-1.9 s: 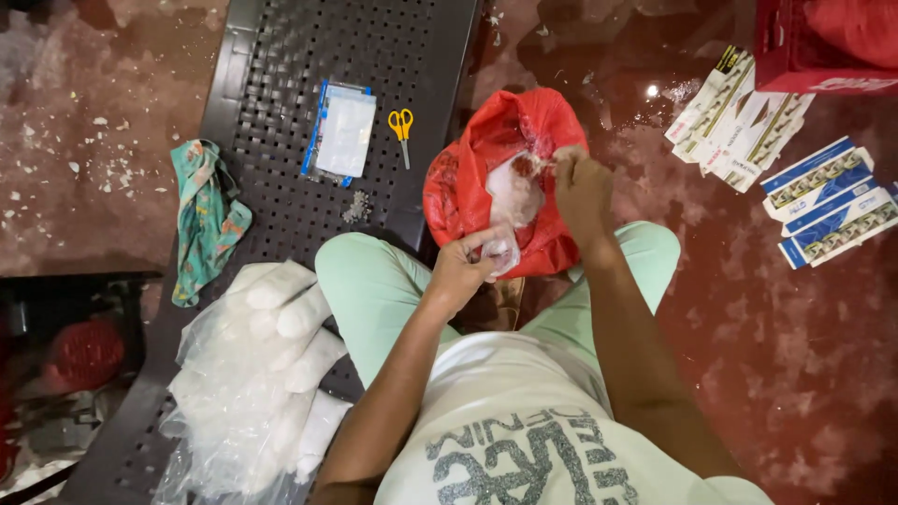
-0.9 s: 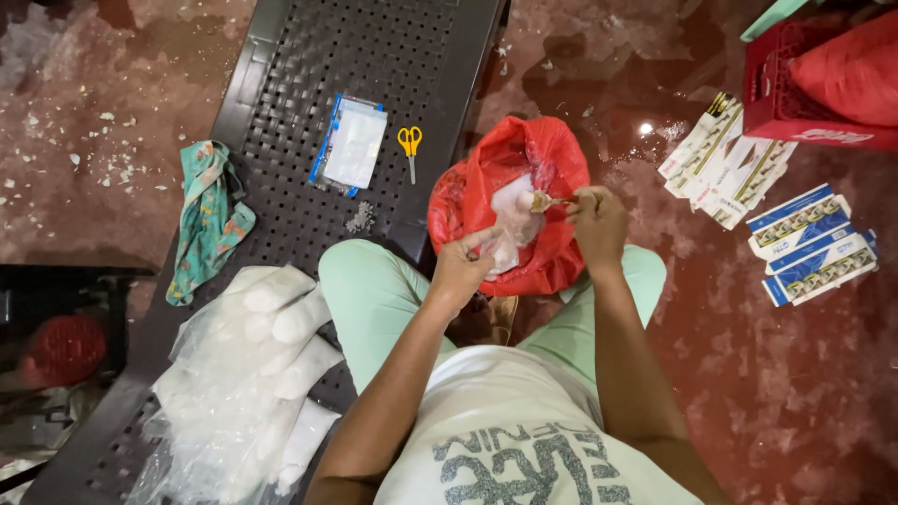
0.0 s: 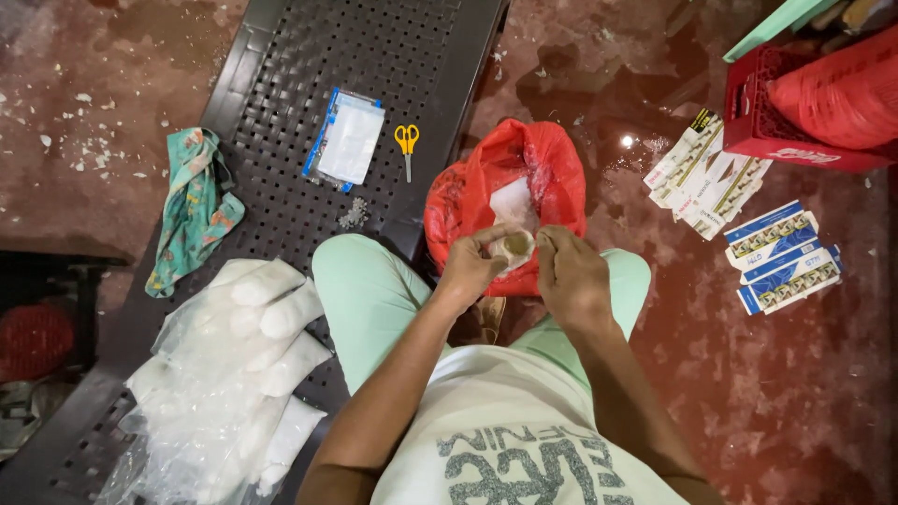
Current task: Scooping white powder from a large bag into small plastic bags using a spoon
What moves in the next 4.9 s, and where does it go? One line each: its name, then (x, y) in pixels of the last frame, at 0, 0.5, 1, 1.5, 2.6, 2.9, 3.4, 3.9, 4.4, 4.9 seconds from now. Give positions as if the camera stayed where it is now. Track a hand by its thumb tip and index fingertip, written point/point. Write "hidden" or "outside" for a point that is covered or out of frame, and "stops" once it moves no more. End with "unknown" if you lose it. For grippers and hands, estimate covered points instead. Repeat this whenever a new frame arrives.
gold spoon: (530, 244) (575, 208) (511, 199) (535, 197) (596, 210) (553, 239) (570, 226) (534, 185) (534, 186) (518, 199)
left hand: (506, 261)/(518, 226) (502, 276)/(508, 241) (499, 276)/(501, 247) (498, 277)/(502, 250) (499, 264)/(504, 230) (503, 262)/(508, 227) (497, 266)/(502, 231) stops
right hand: (542, 241)/(538, 240) (606, 202)/(600, 213) (523, 187)/(520, 200) (551, 183)/(543, 189) (636, 200)/(620, 200) (578, 231)/(562, 235) (602, 226)/(584, 227) (548, 180)/(544, 185) (541, 184)/(540, 182) (530, 190)/(527, 203)

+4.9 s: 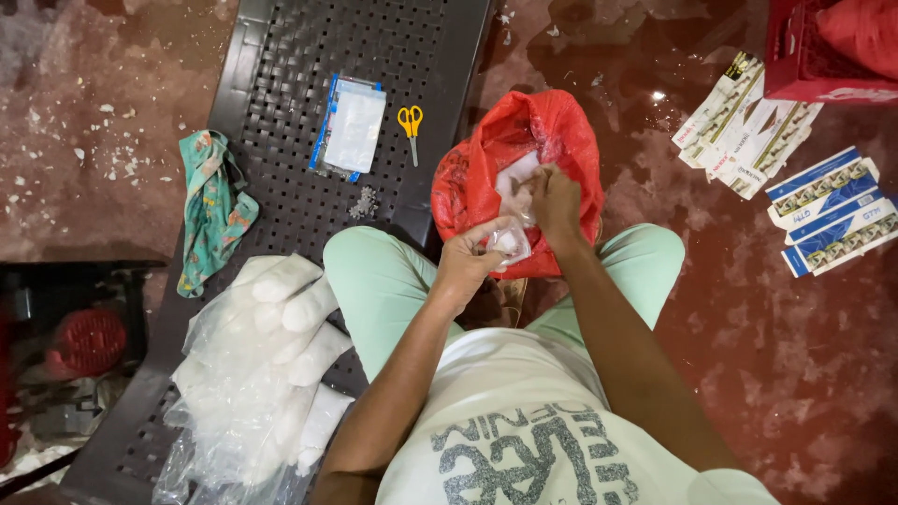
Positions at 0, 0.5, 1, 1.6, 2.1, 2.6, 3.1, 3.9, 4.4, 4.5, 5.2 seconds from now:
gold spoon: (523, 182) (593, 184) (552, 231) (548, 222) (538, 201) (532, 166) (538, 167) (538, 174) (560, 173) (560, 175) (588, 180)
right hand: (535, 172)/(534, 185) (632, 172)/(612, 174) (572, 222)/(567, 217) (584, 222)/(574, 229) (548, 181)/(553, 183) (536, 169)/(536, 168) (545, 164)/(541, 166) (552, 159)/(555, 174) (591, 160)/(578, 164) (583, 160)/(573, 167) (630, 172)/(615, 168)

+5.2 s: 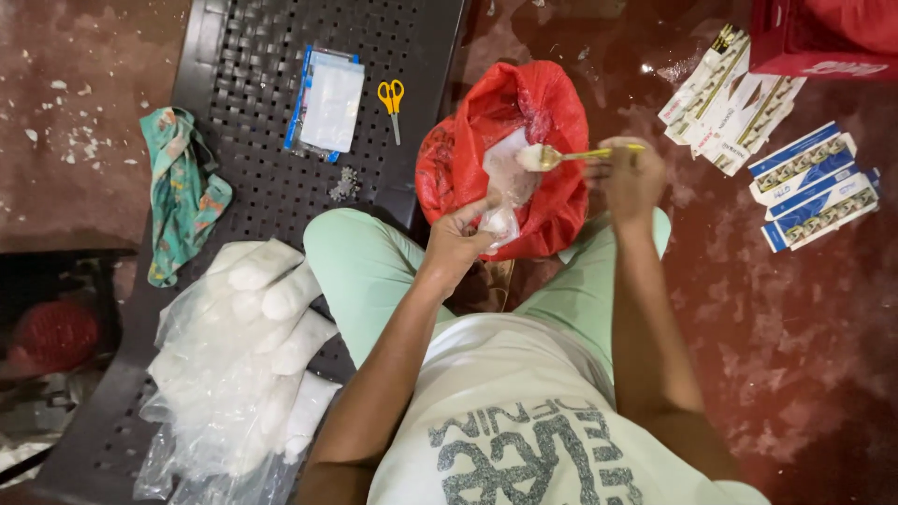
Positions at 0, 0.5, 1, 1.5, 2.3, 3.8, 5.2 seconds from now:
gold spoon: (578, 156) (545, 215) (511, 222) (545, 159) (529, 154) (529, 155) (571, 199)
right hand: (622, 147)/(606, 143) (580, 200)/(569, 203) (533, 222)/(531, 216) (573, 142)/(566, 153) (541, 139)/(540, 143) (545, 144)/(546, 144) (617, 174)/(597, 181)

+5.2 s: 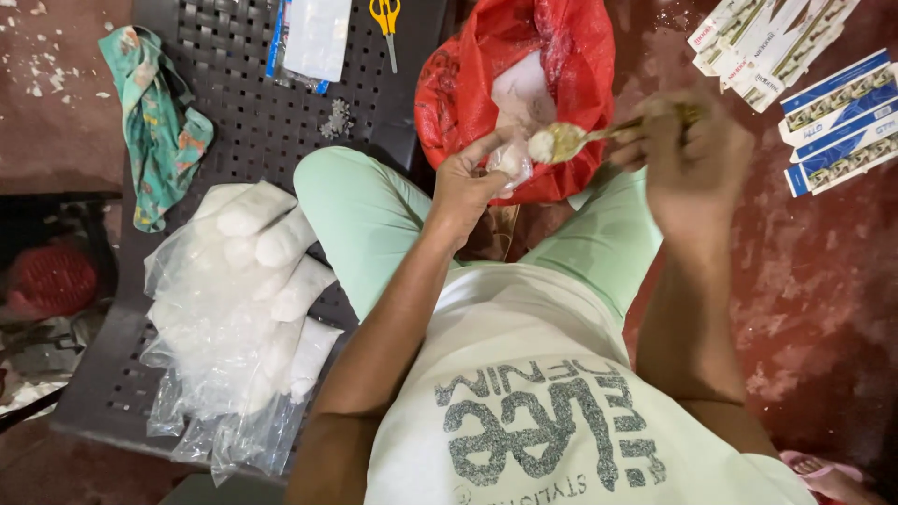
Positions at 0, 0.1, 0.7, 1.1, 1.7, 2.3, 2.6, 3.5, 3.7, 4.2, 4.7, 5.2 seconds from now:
gold spoon: (603, 133) (579, 145) (565, 139) (568, 64) (536, 72) (551, 76) (594, 86) (528, 164) (562, 146) (518, 85) (531, 75) (535, 74)
left hand: (511, 176)/(512, 133) (514, 179)/(513, 135) (506, 182)/(504, 138) (500, 187)/(507, 148) (502, 182)/(509, 148) (495, 185)/(504, 146) (501, 183)/(508, 139) (503, 185)/(505, 143) (504, 188)/(504, 145) (500, 184)/(498, 148) (501, 182)/(506, 147) (499, 184)/(507, 148)
right hand: (664, 101)/(637, 111) (627, 117)/(607, 121) (603, 124)/(593, 124) (598, 42)/(580, 57) (561, 61)/(551, 75) (586, 59)/(568, 63) (643, 67)/(632, 69) (552, 154)/(543, 143) (611, 133)/(589, 128) (532, 71)/(525, 76) (557, 48)/(541, 59) (552, 64)/(543, 64)

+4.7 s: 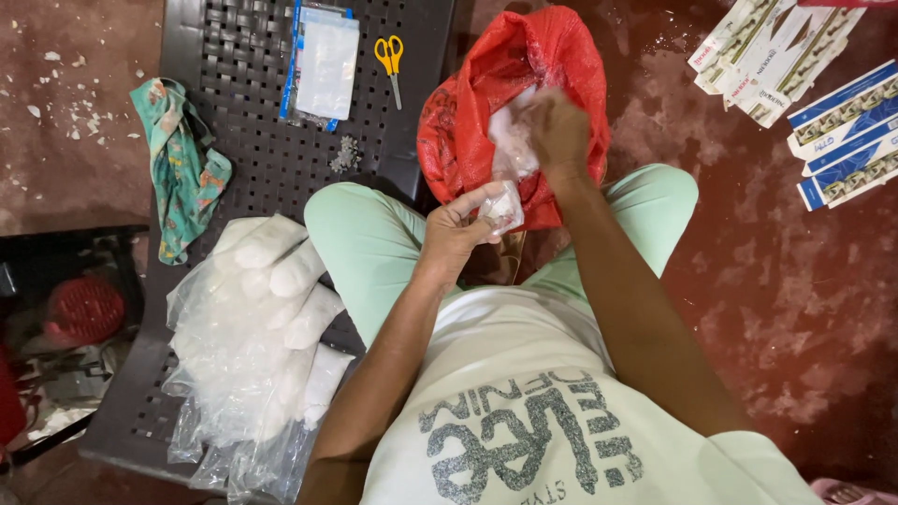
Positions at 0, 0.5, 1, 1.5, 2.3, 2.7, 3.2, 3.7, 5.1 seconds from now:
gold spoon: (525, 116) (528, 117) (537, 118) (551, 108) (549, 203) (524, 206) (567, 132) (542, 112) (550, 105)
right hand: (548, 92)/(534, 101) (544, 107)/(536, 107) (551, 98)/(546, 106) (577, 93)/(560, 101) (570, 186)/(565, 183) (542, 194)/(539, 188) (604, 100)/(580, 120) (561, 94)/(546, 101) (567, 96)/(558, 100)

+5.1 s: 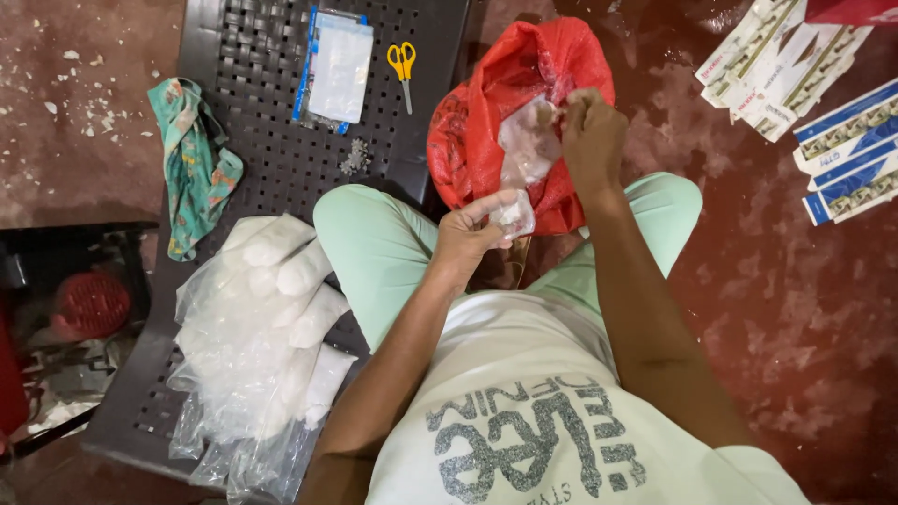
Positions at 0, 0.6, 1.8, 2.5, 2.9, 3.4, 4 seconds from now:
gold spoon: (558, 112) (598, 133) (593, 164) (553, 126) (511, 133) (561, 126) (552, 122)
left hand: (508, 228)/(509, 195) (504, 223)/(507, 187) (507, 228)/(507, 192) (494, 235)/(506, 201) (490, 234)/(504, 200) (493, 232)/(504, 200) (508, 230)/(514, 198)
right hand: (575, 104)/(566, 108) (648, 119)/(638, 113) (641, 154)/(620, 161) (568, 106)/(558, 112) (516, 120)/(516, 123) (577, 114)/(572, 123) (583, 92)/(566, 104)

